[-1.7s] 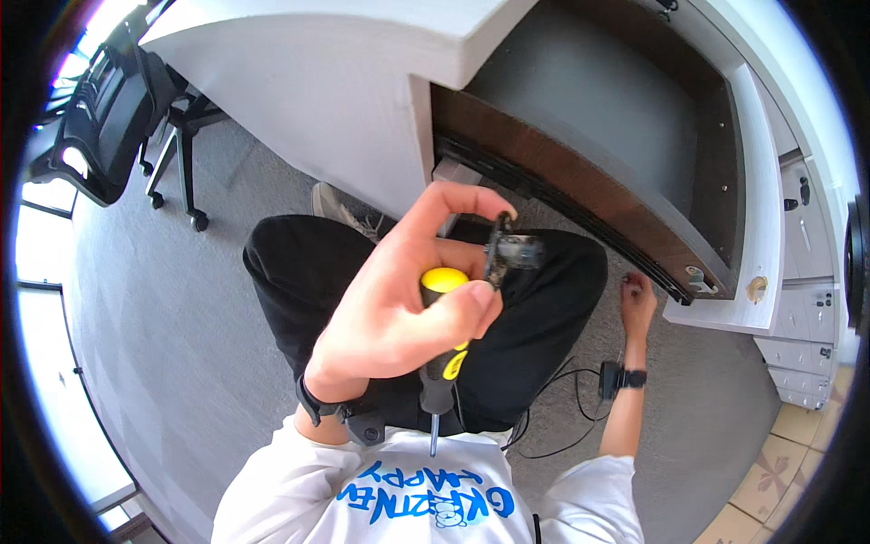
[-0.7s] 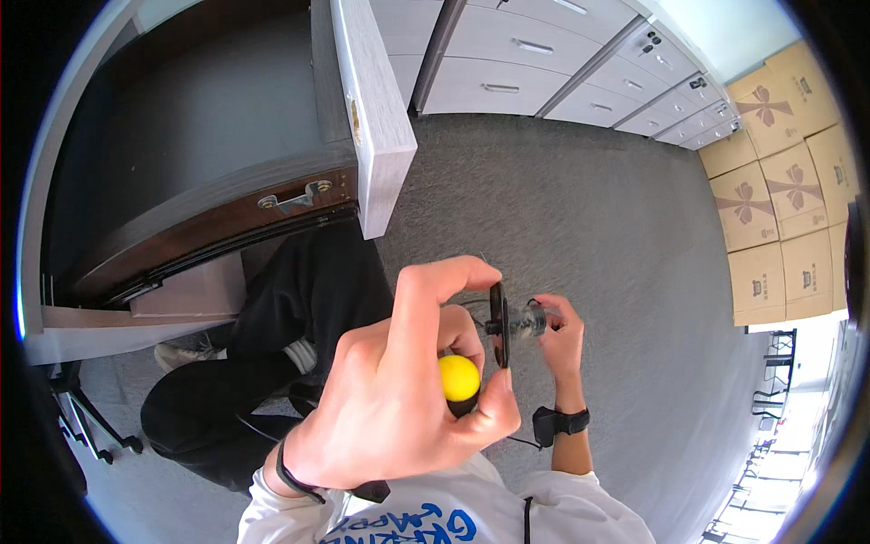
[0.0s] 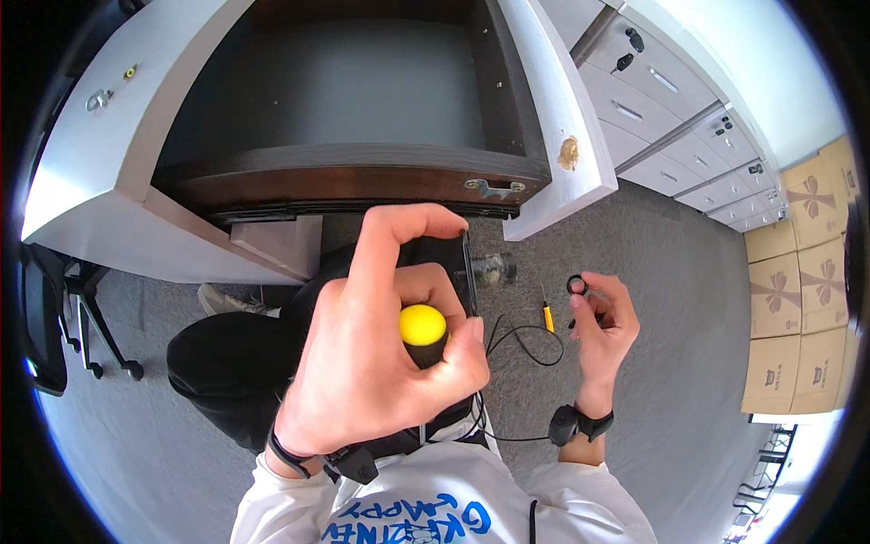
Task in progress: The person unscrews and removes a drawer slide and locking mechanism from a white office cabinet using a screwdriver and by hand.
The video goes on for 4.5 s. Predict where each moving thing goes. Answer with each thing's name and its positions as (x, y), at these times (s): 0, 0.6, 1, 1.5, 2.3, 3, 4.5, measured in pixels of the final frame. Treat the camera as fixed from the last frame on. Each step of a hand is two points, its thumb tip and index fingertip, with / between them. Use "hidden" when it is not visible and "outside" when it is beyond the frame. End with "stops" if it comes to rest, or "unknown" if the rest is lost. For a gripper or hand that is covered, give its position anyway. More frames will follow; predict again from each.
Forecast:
yellow and black screwdriver: (423, 335) (526, 218) hidden hidden (516, 271) hidden (417, 292)
lock cylinder with black oval plate: (483, 271) (543, 162) (561, 145) (566, 161) (559, 153) (571, 156) (567, 155)
black-headed keys: (597, 320) hidden hidden hidden (585, 258) hidden (560, 311)
left hand: (473, 337)/(441, 230) (519, 222)/(500, 139) (536, 202)/(520, 132) (533, 231)/(527, 144) (523, 278)/(514, 150) (537, 288)/(544, 161) (513, 337)/(457, 316)
right hand: (572, 300)/(582, 279) (563, 223)/(576, 200) (556, 223)/(561, 206) (545, 231)/(549, 210) (548, 235)/(560, 215) (551, 257)/(561, 249) (560, 289)/(553, 282)

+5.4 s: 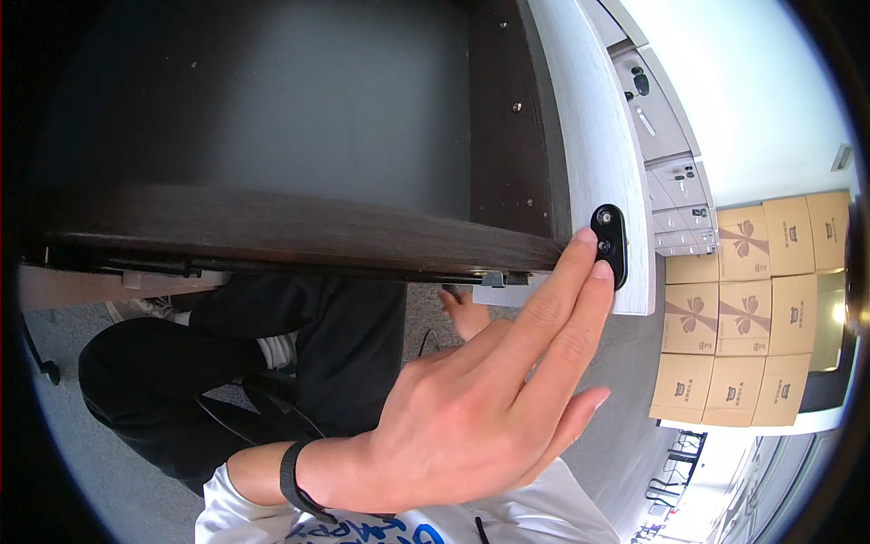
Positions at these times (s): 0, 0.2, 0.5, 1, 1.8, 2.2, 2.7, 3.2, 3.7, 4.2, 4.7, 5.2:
yellow and black screwdriver: (430, 305) (430, 298) (424, 296) (424, 284) (424, 284) (424, 284) (424, 284) (424, 284) (424, 284) (424, 284) (424, 284) hidden
lock cylinder with black oval plate: (609, 246) (618, 252) (618, 249) (630, 272) (628, 248) (621, 249) (570, 242) (554, 225) (556, 215) (559, 216) (554, 214) (564, 239)
black lock ring: hidden hidden hidden hidden hidden hidden hidden hidden hidden (517, 296) (542, 314) (505, 277)
black-headed keys: hidden hidden hidden hidden hidden hidden hidden hidden (516, 318) (523, 336) (547, 344) (530, 301)
left hand: (578, 391)/(585, 284) (559, 376)/(594, 287) (541, 366)/(599, 290) (559, 316)/(631, 218) (571, 288)/(604, 246) (565, 287)/(595, 248) (575, 339)/(565, 230) (567, 288)/(544, 200) (582, 290)/(553, 198) (583, 294)/(557, 200) (568, 287)/(533, 181) (602, 312)/(517, 212)
right hand: (456, 282)/(455, 284) (449, 280)/(447, 283) (454, 276)/(452, 279) (579, 318)/(568, 286) (526, 311)/(549, 297) (520, 310)/(540, 300) (508, 330)/(552, 253) (516, 318)/(545, 235) (535, 261)/(511, 264) (525, 298)/(507, 249) (538, 311)/(544, 318) (495, 281)/(509, 240)

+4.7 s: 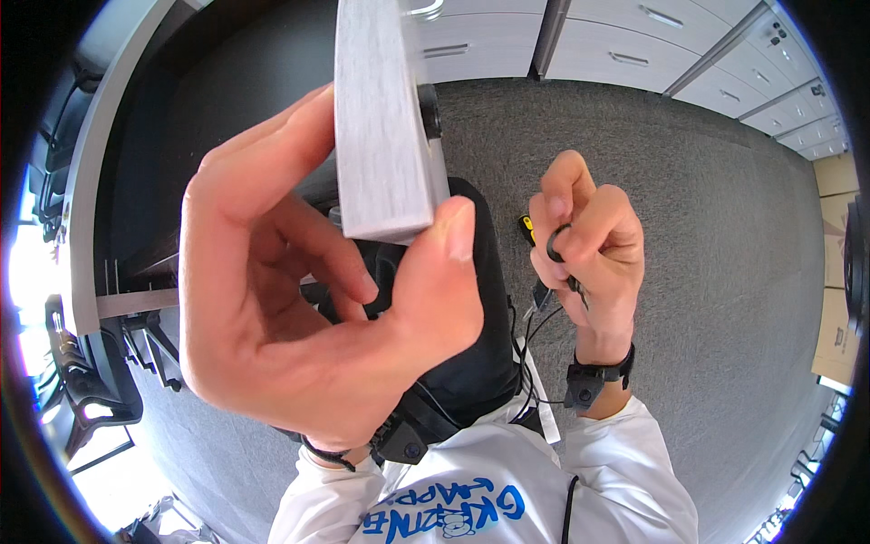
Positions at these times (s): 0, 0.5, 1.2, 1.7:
lock cylinder with black oval plate: (430, 112) (422, 133) (395, 143) (408, 140)
black lock ring: (560, 243) (520, 205) (465, 138) (478, 136)
black-headed keys: (575, 286) (566, 229) (485, 235) (496, 227)
left hand: (413, 200)/(280, 124) (472, 226)/(308, 151) (431, 218)/(277, 178) (453, 224)/(285, 175)
right hand: (558, 241)/(558, 248) (515, 213)/(499, 160) (469, 124)/(482, 88) (475, 123)/(481, 105)

